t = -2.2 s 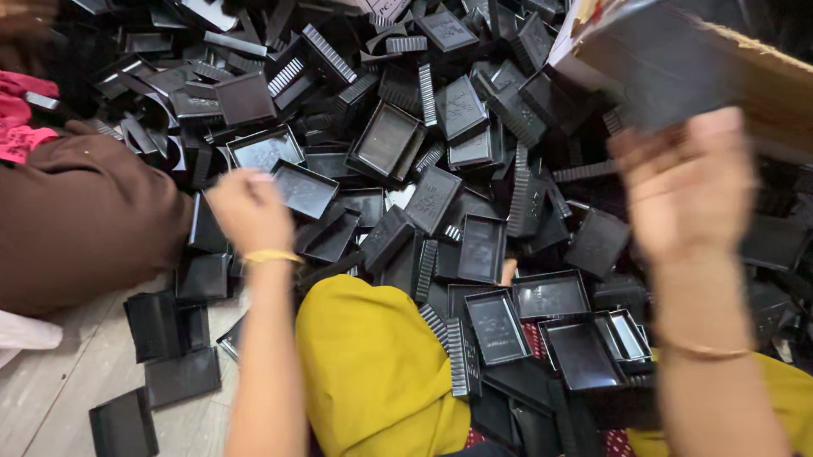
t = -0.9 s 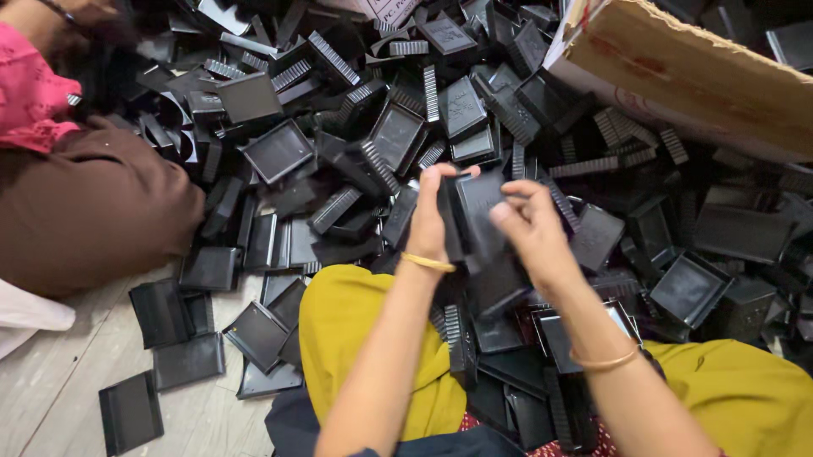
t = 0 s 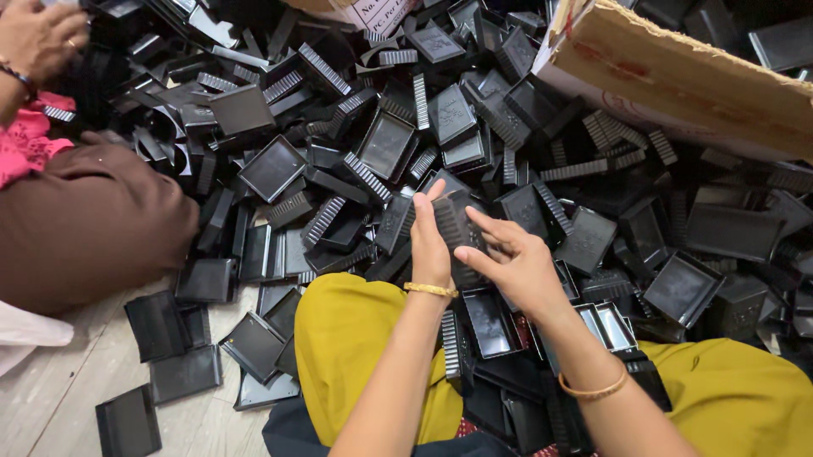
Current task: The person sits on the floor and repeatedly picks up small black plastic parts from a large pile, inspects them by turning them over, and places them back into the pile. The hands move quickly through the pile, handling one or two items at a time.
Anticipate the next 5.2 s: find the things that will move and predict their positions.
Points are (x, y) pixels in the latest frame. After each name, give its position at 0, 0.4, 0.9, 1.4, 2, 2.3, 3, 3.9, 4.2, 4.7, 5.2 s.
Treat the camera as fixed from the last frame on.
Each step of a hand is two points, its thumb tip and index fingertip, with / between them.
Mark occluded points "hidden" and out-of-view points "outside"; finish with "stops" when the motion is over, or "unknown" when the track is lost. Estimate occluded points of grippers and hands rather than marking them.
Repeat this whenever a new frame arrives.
black plastic tray: hidden hidden (325, 165) (388, 223) (426, 231) (424, 232) (435, 233) hidden hidden hidden hidden
black ribbed plastic lid: hidden hidden hidden (496, 213) (454, 205) (436, 219) (443, 221) hidden hidden hidden hidden
black plastic tray: hidden hidden hidden (393, 158) (393, 158) (393, 158) (393, 158) (363, 218) (433, 225) (443, 232) (443, 233)
black ribbed plastic lid: hidden hidden hidden hidden hidden hidden hidden (534, 218) (477, 207) (466, 219) (455, 225)
left hand: (416, 198)/(445, 181) (415, 195)/(404, 225) (337, 162)/(300, 161) (345, 215)/(355, 179) (387, 189)/(420, 170) (389, 192)/(414, 169) (389, 182)/(397, 201) (344, 200)/(347, 170) (396, 187)/(435, 171) (410, 191)/(438, 176) (408, 193)/(437, 175)
right hand: (463, 257)/(468, 215) (459, 267)/(458, 251) (536, 191)/(535, 184) (499, 215)/(525, 185) (444, 235)/(464, 187) (439, 253)/(448, 207) (467, 233)/(477, 225) (518, 255)/(540, 220) (466, 228)/(490, 184) (451, 242)/(479, 195) (452, 245)/(462, 207)

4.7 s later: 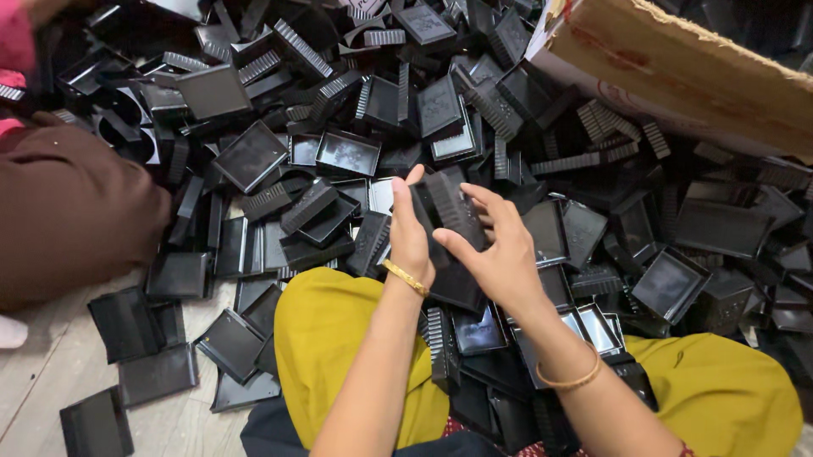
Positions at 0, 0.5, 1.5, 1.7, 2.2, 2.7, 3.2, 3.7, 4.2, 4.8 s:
black plastic tray: (348, 154) (348, 154) (356, 151) (394, 178) (436, 220) (443, 235) (440, 243) hidden hidden hidden
black ribbed plastic lid: hidden hidden hidden (492, 257) (463, 239) (456, 226) (446, 229) hidden hidden hidden
black plastic tray: hidden hidden hidden hidden hidden hidden hidden (286, 178) (357, 189) (404, 226)
black ribbed plastic lid: hidden hidden hidden hidden hidden hidden hidden (461, 222) (456, 215) (418, 215)
left hand: (395, 183)/(425, 167) (393, 186)/(424, 166) (380, 180)/(374, 154) (386, 168)/(383, 157) (408, 185)/(433, 179) (394, 183)/(435, 179) (378, 183)/(408, 198) (285, 167)/(276, 139) (327, 168)/(318, 138) (345, 174)/(407, 170)
right hand: (438, 239)/(468, 189) (439, 242)/(450, 201) (439, 305)/(433, 245) (479, 275)/(486, 228) (461, 276)/(481, 230) (464, 272)/(470, 219) (464, 266)/(474, 242) (796, 103)/(735, 92) (436, 240)/(473, 207) (434, 256)/(439, 208)

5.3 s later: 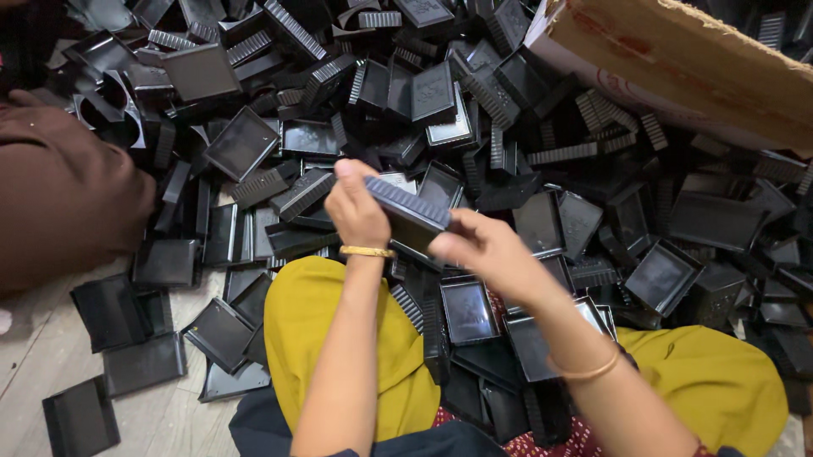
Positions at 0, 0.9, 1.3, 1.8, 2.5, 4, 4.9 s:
black plastic tray: hidden (315, 162) (415, 204) (412, 213) (425, 255) hidden hidden
black ribbed plastic lid: hidden (416, 235) (431, 199) (464, 191) (436, 245) hidden hidden
left hand: (343, 165)/(380, 181) (329, 168)/(309, 142) (393, 174)/(412, 155) (369, 174)/(406, 157) (410, 186)/(412, 197) (383, 174)/(378, 144) (357, 199)/(362, 184)
right hand: (439, 242)/(435, 221) (540, 161)/(530, 141) (428, 242)/(451, 180) (464, 225)/(470, 187) (449, 253)/(433, 234) (473, 223)/(495, 155) (572, 215)/(556, 196)

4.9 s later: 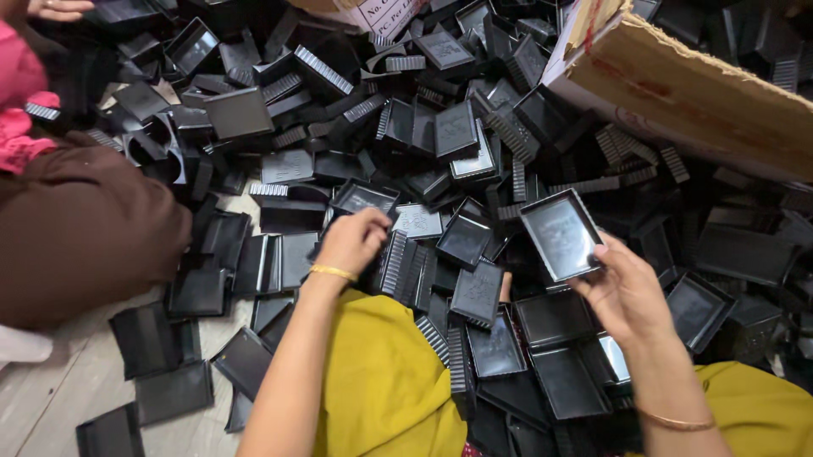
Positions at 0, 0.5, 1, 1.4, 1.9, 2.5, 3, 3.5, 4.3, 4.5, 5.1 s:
black plastic tray: (362, 248) (460, 288) (464, 303) (467, 303) (453, 311) hidden hidden hidden hidden hidden hidden
black ribbed plastic lid: (561, 235) (491, 284) (485, 296) (480, 297) (459, 300) hidden hidden hidden hidden hidden hidden
black plastic tray: hidden hidden hidden hidden hidden (287, 208) (414, 271) (427, 279) (500, 209) hidden hidden
black ribbed plastic lid: hidden hidden hidden hidden hidden hidden (452, 250) (441, 270) (502, 199) hidden hidden
black plastic tray: hidden hidden hidden hidden hidden hidden (266, 264) (266, 264) (266, 264) (263, 253) (324, 249)
black ribbed plastic lid: hidden hidden hidden hidden hidden hidden hidden hidden (481, 289) (481, 289) (469, 246)
left hand: (383, 232)/(388, 217) (440, 256)/(453, 232) (443, 262)/(465, 239) (432, 268)/(455, 244) (413, 254)/(412, 273) (295, 205)/(289, 188) (382, 242)/(398, 219) (393, 252)/(418, 226) (326, 229)/(325, 245) (279, 235)/(251, 219) (325, 207)/(322, 196)
right hand: (600, 248)/(583, 229) (498, 322)/(499, 299) (475, 321)/(498, 267) (481, 331)/(488, 283) (471, 322)/(488, 315) (456, 267)/(461, 222) (468, 280)/(471, 236) (452, 317)/(459, 264) (549, 230)/(549, 221) (642, 175)/(624, 150) (468, 309)/(472, 208)

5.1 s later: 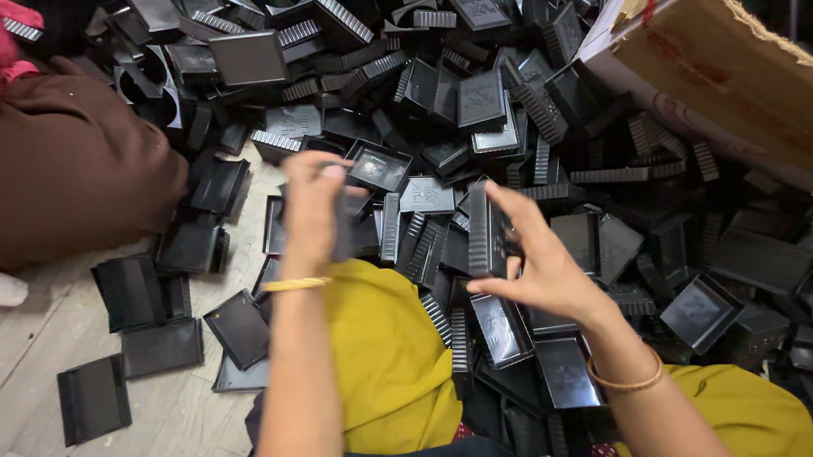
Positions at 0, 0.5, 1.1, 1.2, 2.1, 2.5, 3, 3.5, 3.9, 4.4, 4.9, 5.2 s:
black plastic tray: (333, 218) (454, 263) (479, 266) (588, 171) hidden hidden hidden hidden hidden hidden hidden hidden
black ribbed plastic lid: (486, 230) (478, 259) (483, 251) (589, 155) hidden hidden hidden hidden hidden hidden hidden hidden
black plastic tray: hidden hidden hidden hidden (340, 207) (366, 249) (436, 240) (433, 244) (442, 260) (733, 69) hidden hidden
black ribbed plastic lid: hidden hidden hidden hidden (426, 246) (420, 238) (464, 217) (453, 235) (450, 247) (740, 58) hidden hidden
black ribbed plastic lid: hidden hidden hidden hidden hidden hidden hidden hidden hidden hidden (464, 261) (548, 239)
black ribbed plastic lid: hidden hidden hidden hidden hidden hidden hidden hidden hidden hidden (340, 193) (402, 224)
left hand: (336, 172)/(332, 160) (438, 200)/(474, 193) (428, 220)/(436, 216) (375, 201)/(361, 194) (329, 219)/(311, 161) (334, 215)/(352, 204) (424, 197)/(455, 187) (409, 204)/(430, 184) (421, 211)/(431, 218) (379, 181)/(377, 181) (347, 194)/(329, 171) (389, 220)/(388, 194)
right hand: (476, 293)/(492, 190) (472, 326)/(477, 210) (499, 275)/(496, 239) (634, 173)/(638, 189) (414, 272)/(433, 226) (414, 235)/(429, 217) (461, 239)/(470, 190) (449, 251)/(452, 213) (459, 243)/(443, 244) (752, 141)/(721, 128) (458, 281)/(457, 242) (539, 248)/(559, 223)

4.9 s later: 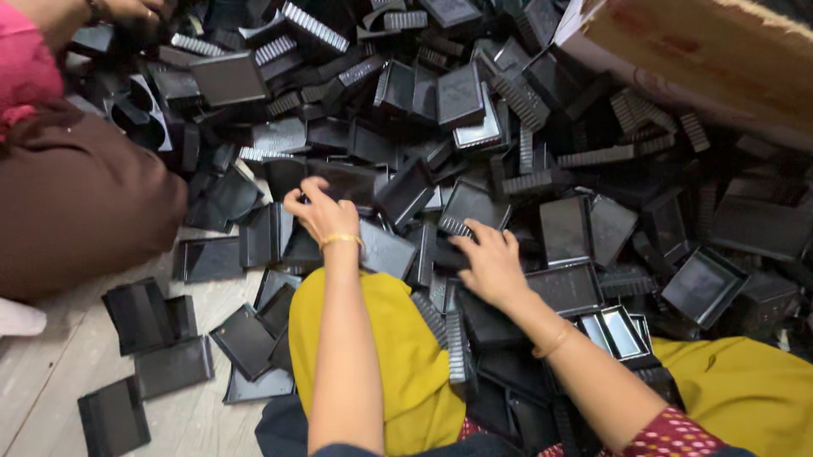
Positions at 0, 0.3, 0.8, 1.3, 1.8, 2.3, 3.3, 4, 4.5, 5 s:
black ribbed plastic lid: (460, 251) (538, 220) (534, 263) (510, 237) (445, 266) (439, 245) (457, 238) (470, 266) (426, 253) (457, 243)
black ribbed plastic lid: (333, 197) (395, 221) (379, 242) hidden hidden hidden hidden hidden hidden hidden
black plastic tray: hidden hidden (238, 191) (466, 235) (431, 274) (428, 255) (421, 252) hidden hidden hidden
black plastic tray: hidden hidden hidden hidden hidden hidden hidden (416, 266) (413, 259) (451, 254)
left hand: (338, 197)/(319, 176) (380, 217)/(376, 192) (275, 190)/(245, 192) (439, 220)/(438, 198) (404, 223)/(440, 226) (418, 235)/(422, 208) (427, 240)/(431, 246) (405, 231)/(404, 207) (367, 231)/(407, 206) (392, 207)/(391, 216)
right hand: (456, 272)/(451, 234) (529, 230)/(548, 204) (544, 239)/(513, 248) (522, 247)/(510, 225) (450, 292)/(451, 233) (449, 268)/(450, 229) (444, 276)/(447, 204) (453, 303)/(456, 230) (415, 282)/(427, 225) (485, 251)/(502, 254)

